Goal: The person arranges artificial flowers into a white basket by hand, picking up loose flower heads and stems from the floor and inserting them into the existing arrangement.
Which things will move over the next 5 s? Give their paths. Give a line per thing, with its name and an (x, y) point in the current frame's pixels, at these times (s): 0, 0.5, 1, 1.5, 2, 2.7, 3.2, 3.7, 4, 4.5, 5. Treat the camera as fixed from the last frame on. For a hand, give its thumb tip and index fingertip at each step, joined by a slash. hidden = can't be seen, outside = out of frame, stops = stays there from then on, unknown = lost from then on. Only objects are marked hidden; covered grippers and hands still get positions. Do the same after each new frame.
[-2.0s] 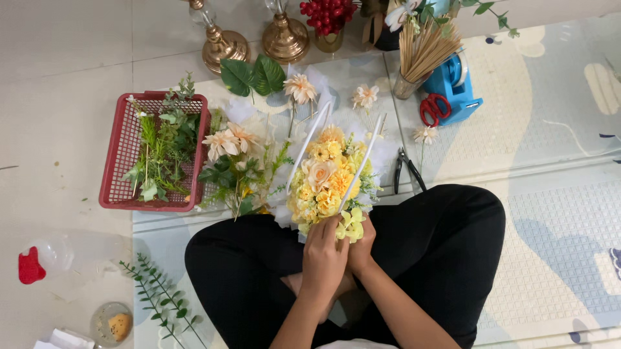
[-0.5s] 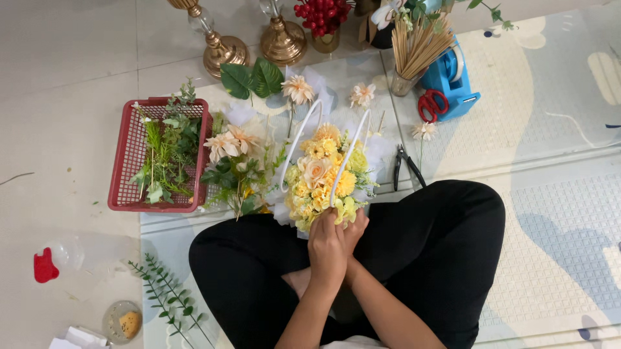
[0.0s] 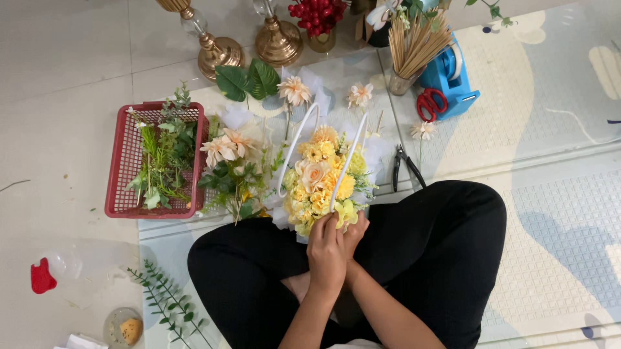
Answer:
white basket of yellow flowers: (323, 182) (324, 181) (324, 184) (332, 187) (333, 186) (334, 185) (332, 185) (333, 186) (333, 186) (332, 189) (333, 193)
pale yellow-green flower sprig: (345, 213) (345, 212) (340, 227) stops
left hand: (342, 225)/(336, 214) (341, 223)/(336, 214) (324, 233)/(300, 226) (308, 198)/(301, 180) (306, 200)/(300, 188) (304, 198)/(299, 188) (305, 199)/(299, 188) (304, 198)/(298, 186) (303, 204)/(292, 183) (335, 245)/(338, 234) (312, 236)/(283, 222)
right hand: (340, 215)/(336, 219) (342, 215)/(340, 221) (339, 215)/(342, 225) (344, 215)/(350, 226) (340, 211)/(349, 221) (342, 212)/(349, 221) (343, 207)/(351, 222) (342, 211)/(351, 221) (347, 229)/(364, 216) (350, 239)/(354, 233) (369, 219)/(367, 214)

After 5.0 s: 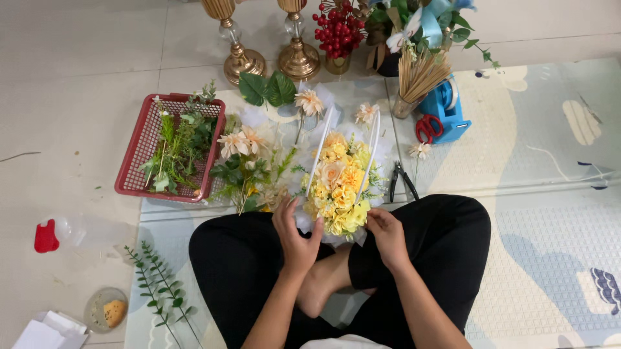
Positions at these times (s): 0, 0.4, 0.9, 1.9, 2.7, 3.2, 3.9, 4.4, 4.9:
white basket of yellow flowers: (340, 185) (332, 180) (325, 182) stops
pale yellow-green flower sprig: (347, 220) (347, 220) (347, 220) (347, 220) (311, 210) (311, 208) (316, 203) stops
left hand: (320, 217)/(296, 200) (290, 170)/(293, 168) (312, 230)/(294, 220) (275, 187)/(285, 174) (269, 189)/(287, 181) stops
right hand: (368, 217)/(366, 213) (329, 227)/(329, 221) (325, 220)/(328, 225) (319, 215)/(315, 222) (319, 222)/(314, 216) (320, 220)/(317, 216) (326, 215)/(321, 218) (320, 212)/(320, 214) (317, 210)/(318, 215)

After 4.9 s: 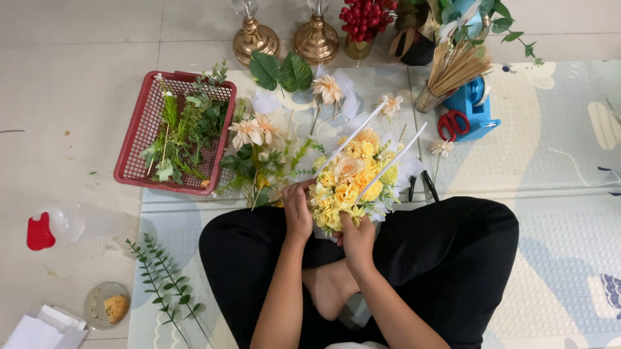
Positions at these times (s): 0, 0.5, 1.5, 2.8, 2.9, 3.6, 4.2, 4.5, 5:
white basket of yellow flowers: (351, 180) (352, 179) (353, 181) (352, 180) (352, 181) (356, 185) (357, 185) (357, 185) (364, 185)
pale yellow-green flower sprig: (351, 209) (355, 209) (357, 208) (356, 203) (356, 204) (354, 216) (353, 216) (353, 219) (358, 223)
left hand: (297, 190)/(315, 181) (297, 190)/(316, 180) (297, 191)/(317, 182) (297, 195)/(314, 187) (299, 193)/(317, 183) (305, 195)/(319, 186) (304, 193)/(319, 180) (307, 195)/(322, 185) (320, 218)/(314, 212)
right hand: (344, 212)/(343, 217) (344, 213)/(347, 217) (348, 216)/(352, 216) (356, 212)/(354, 214) (351, 212)/(351, 215) (351, 217)/(349, 219) (352, 218)/(351, 218) (351, 221)/(350, 219) (370, 249)/(365, 234)

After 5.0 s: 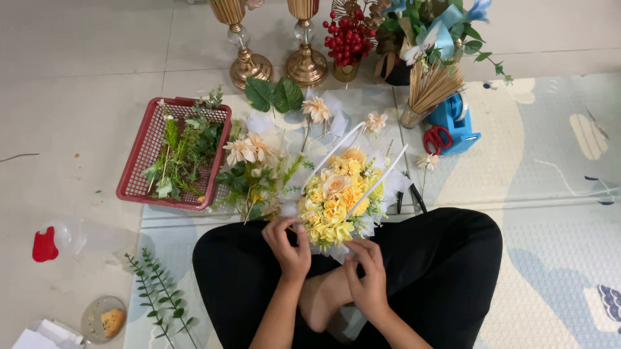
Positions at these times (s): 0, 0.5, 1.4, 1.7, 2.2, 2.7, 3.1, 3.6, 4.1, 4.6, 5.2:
left hand: (299, 227)/(295, 222) (325, 248)/(322, 237) (333, 246)/(330, 238) (339, 247)/(337, 236) (330, 257)/(324, 253) (342, 258)/(340, 257) (338, 259)/(338, 255) (327, 244)/(326, 238) (321, 244)/(319, 234) (323, 247)/(325, 244) (323, 227)/(320, 224)
right hand: (348, 257)/(344, 243) (350, 248)/(352, 229) (351, 247)/(352, 234) (354, 243)/(356, 226) (341, 251)/(334, 241) (342, 239)/(338, 229) (340, 242)/(339, 236) (334, 247)/(332, 236) (331, 246)/(330, 242) (332, 244)/(327, 235) (329, 248)/(326, 245)

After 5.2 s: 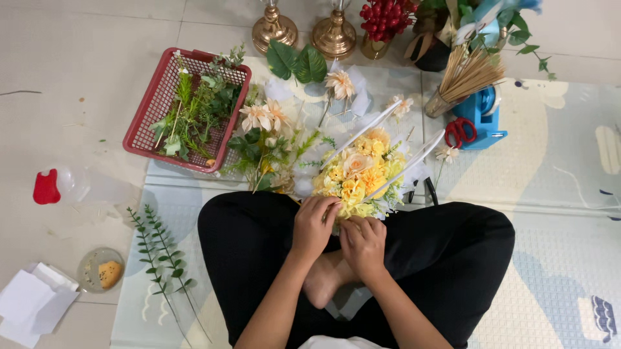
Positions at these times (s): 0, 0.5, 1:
right hand: (343, 227)/(341, 223) (347, 222)/(345, 220) (355, 227)/(355, 217)

